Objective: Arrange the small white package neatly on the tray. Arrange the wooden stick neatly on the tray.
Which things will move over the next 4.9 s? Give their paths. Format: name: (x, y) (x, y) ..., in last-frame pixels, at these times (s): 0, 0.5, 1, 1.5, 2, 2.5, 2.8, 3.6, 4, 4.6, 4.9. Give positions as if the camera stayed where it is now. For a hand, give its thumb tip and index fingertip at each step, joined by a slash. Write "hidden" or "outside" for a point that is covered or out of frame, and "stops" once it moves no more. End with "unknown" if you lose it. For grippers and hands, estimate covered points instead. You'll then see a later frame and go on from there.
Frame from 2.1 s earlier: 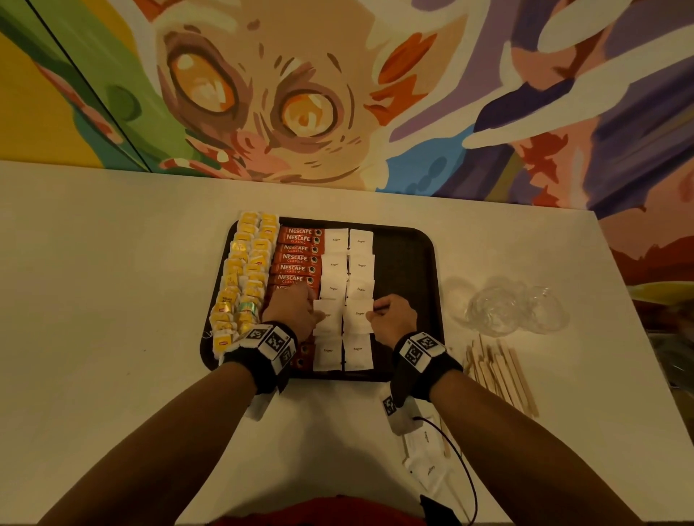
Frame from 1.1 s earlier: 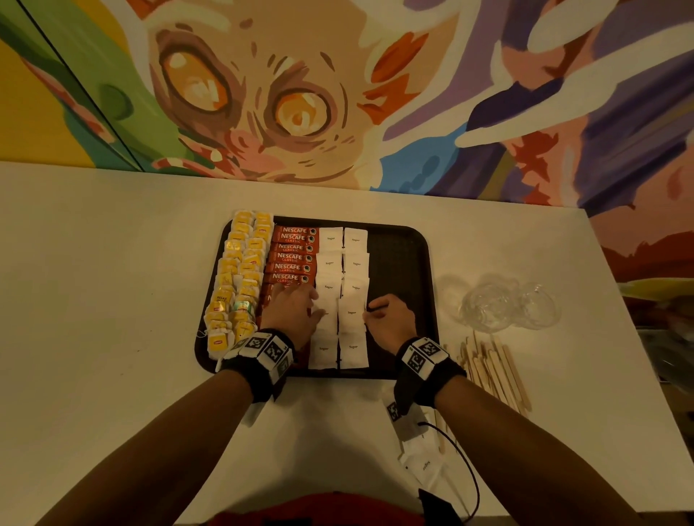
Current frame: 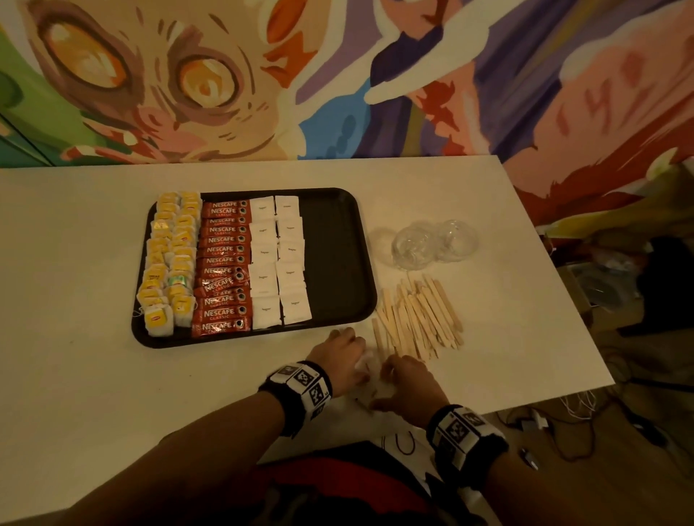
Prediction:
white sugar packet: (365, 361) (355, 355) (339, 339) (289, 317) (260, 308) (264, 307) stops
white sugar packet: (369, 390) (363, 385) (348, 361) (313, 317) (300, 301) stops
left hand: (370, 372)/(365, 345) (352, 354)/(344, 361) (337, 342)/(331, 348) (297, 329)/(288, 322) (246, 298)/(252, 302) (252, 296)/(242, 295) (256, 297)/(248, 300) (272, 294)/(269, 294) (364, 319)/(364, 316) (424, 318)/(386, 301) (407, 319)/(387, 298)
right hand: (367, 403)/(382, 377) (364, 400)/(378, 378) (350, 363)/(348, 356) (309, 324)/(318, 307) (304, 300)/(307, 292) (305, 296)/(310, 287) (304, 297)/(311, 289) (323, 295)/(328, 288) (422, 305)/(425, 301) (437, 310)/(444, 302) (448, 305)/(446, 308)

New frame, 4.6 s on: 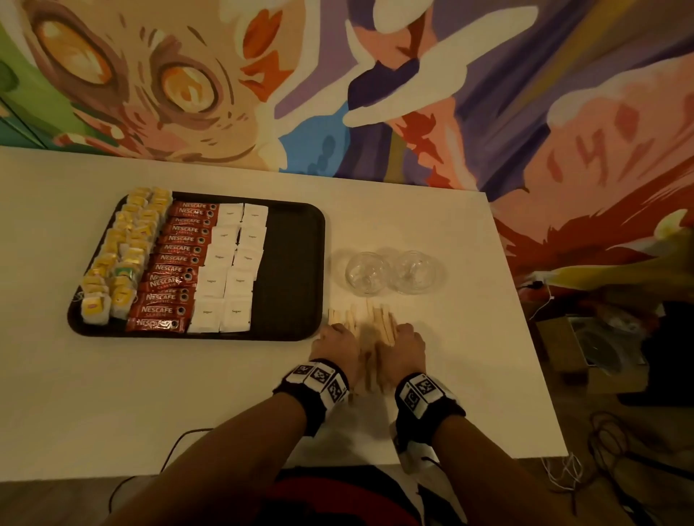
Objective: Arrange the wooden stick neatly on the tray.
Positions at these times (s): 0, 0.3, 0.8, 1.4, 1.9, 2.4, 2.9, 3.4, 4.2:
bunch of wooden stir sticks: (342, 336) (350, 337) (339, 347) (287, 308) (254, 276) (266, 233) (280, 230) (287, 235) (275, 235)
bunch of wooden stir sticks: (386, 331) (397, 334) (407, 339) (413, 324) (321, 273) (301, 238) (303, 238) (301, 236) (297, 235)
left hand: (365, 349)/(333, 324) (348, 346)/(335, 321) (339, 335)/(334, 334) (299, 298)/(303, 304) (263, 256)/(267, 256) (270, 224)/(277, 223) (285, 238)/(284, 236) (290, 232)/(279, 223) (279, 239)/(277, 238)
right hand: (382, 342)/(395, 335) (396, 339)/(396, 341) (405, 342)/(402, 346) (407, 325)/(400, 322) (313, 266)/(308, 253) (288, 240)/(293, 240) (302, 231)/(309, 235) (298, 221)/(310, 219) (295, 235)/(304, 239)

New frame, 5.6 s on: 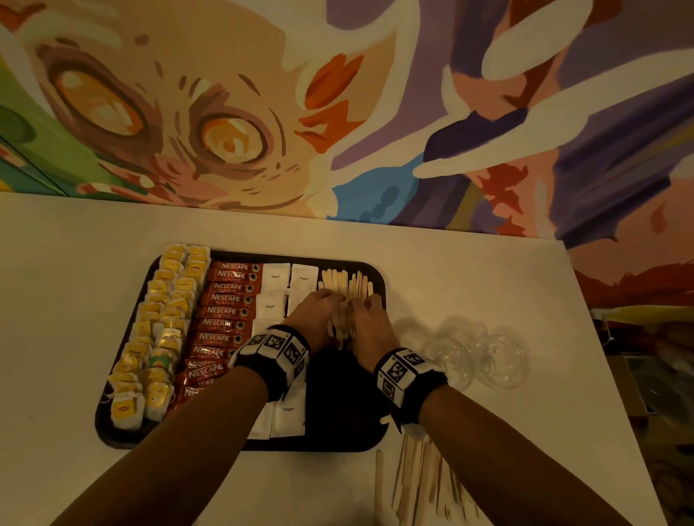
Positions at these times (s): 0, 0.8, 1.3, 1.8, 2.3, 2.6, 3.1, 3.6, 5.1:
left hand: (348, 339)/(346, 302) (343, 319)/(356, 288) (349, 332)/(354, 296) (348, 330)/(353, 293) (338, 321)/(348, 291) (344, 315)/(346, 297) (348, 323)/(351, 302) (349, 324)/(354, 300) (411, 421)/(407, 403)
right hand: (344, 334)/(347, 305) (368, 331)/(362, 304) (373, 333)/(367, 313) (367, 328)/(365, 304) (358, 335)/(360, 303) (354, 329)/(352, 304) (343, 328)/(344, 306) (353, 325)/(347, 302) (429, 454)/(463, 440)

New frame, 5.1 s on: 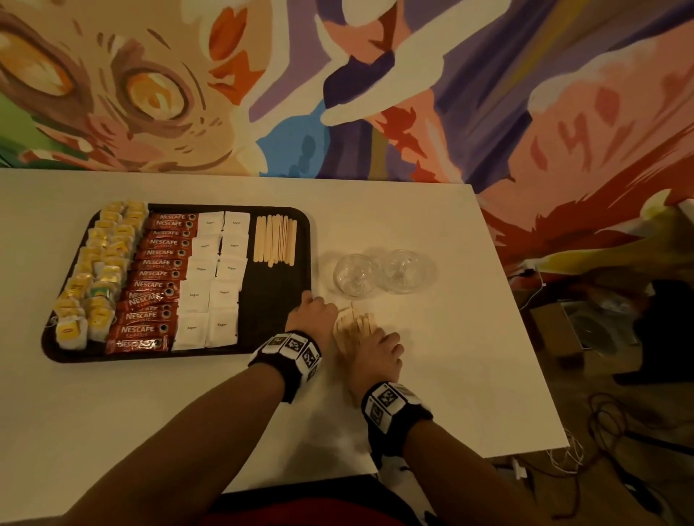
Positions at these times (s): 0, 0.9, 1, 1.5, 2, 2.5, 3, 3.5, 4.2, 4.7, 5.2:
bunch of wooden stir sticks: (342, 331) (351, 346) (354, 346) (355, 334) (346, 328) (342, 329) (336, 330) (300, 333) (245, 270) (244, 270) (309, 297)
bunch of wooden stir sticks: (364, 331) (383, 343) (388, 340) (412, 339) (408, 342) (401, 344) (399, 341) (393, 334) (315, 342) (310, 332) (375, 326)
left hand: (329, 321)/(328, 310) (351, 347)/(325, 326) (358, 338)/(330, 325) (368, 346)/(337, 323) (346, 355)/(329, 329) (330, 353)/(323, 340) (335, 371)/(321, 341) (305, 334)/(314, 337) (254, 244)/(262, 271) (257, 244)/(275, 259) (322, 293)/(318, 317)
right hand: (349, 350)/(378, 338) (375, 339)/(381, 341) (384, 339)/(383, 342) (411, 326)/(405, 330) (414, 320)/(412, 322) (408, 326)/(406, 322) (407, 325)/(405, 321) (395, 309)/(393, 306) (292, 317)/(293, 329) (286, 322)/(287, 322) (354, 325)/(360, 328)

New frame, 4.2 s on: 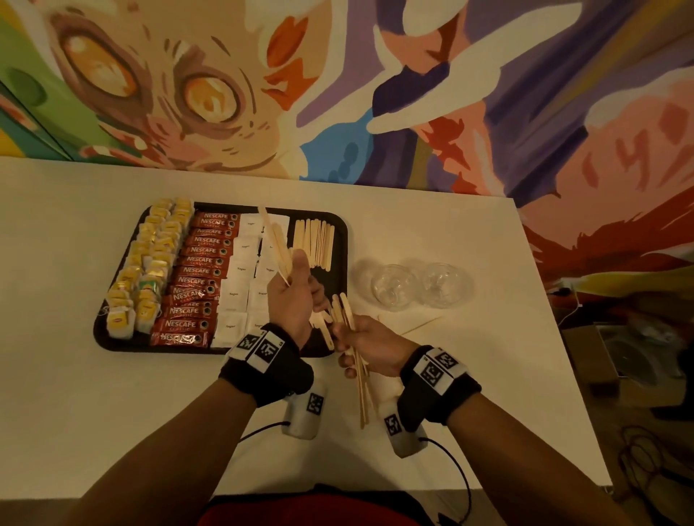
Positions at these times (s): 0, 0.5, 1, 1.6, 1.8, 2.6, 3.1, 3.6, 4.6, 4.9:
bunch of wooden stir sticks: (291, 277) (289, 276) (349, 307) (371, 320) (374, 326) (398, 344) (390, 342) (380, 340) (328, 326) (318, 320)
bunch of wooden stir sticks: (354, 352) (349, 342) (412, 340) (437, 346) (448, 348) (441, 375) (444, 368) (433, 361) (370, 366) (377, 342)
left hand: (301, 251)/(307, 278) (303, 251)/(320, 267) (362, 303)/(356, 327) (364, 317)/(363, 313) (366, 328)/(369, 322) (399, 351)/(406, 340) (390, 351)/(385, 343) (384, 344)/(382, 338) (346, 323)/(349, 332) (332, 311)/(337, 313)
right hand: (331, 326)/(332, 337) (325, 330)/(327, 330) (391, 338)/(397, 341) (428, 353)/(435, 351) (439, 353)/(445, 354) (431, 388)/(431, 375) (448, 379)/(444, 370) (436, 371)/(425, 359) (367, 381)/(376, 382) (371, 351)/(376, 355)

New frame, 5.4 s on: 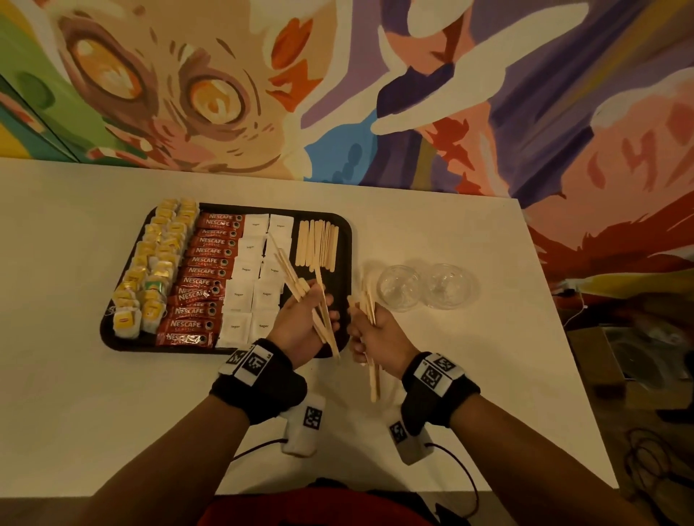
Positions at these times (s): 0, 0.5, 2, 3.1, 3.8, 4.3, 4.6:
bunch of wooden stir sticks: (307, 300) (287, 299) (279, 293) (263, 272) (275, 272) (307, 304) (329, 317)
bunch of wooden stir sticks: (370, 336) (349, 330) (361, 327) (355, 323) (402, 324) (444, 360) (434, 360)
single wooden stir stick: (323, 304) (300, 294) (302, 301) stops
left hand: (321, 286)/(325, 286) (294, 281)/(298, 279) (290, 277)/(294, 285) (275, 275)/(266, 280) (277, 276)/(268, 278) (311, 312)/(303, 308) (333, 325)/(330, 322)
right hand: (349, 307)/(350, 320) (319, 330)/(319, 334) (336, 307)/(335, 316) (337, 296)/(336, 315) (386, 314)/(383, 319) (429, 368)/(448, 372) (428, 372)/(443, 376)

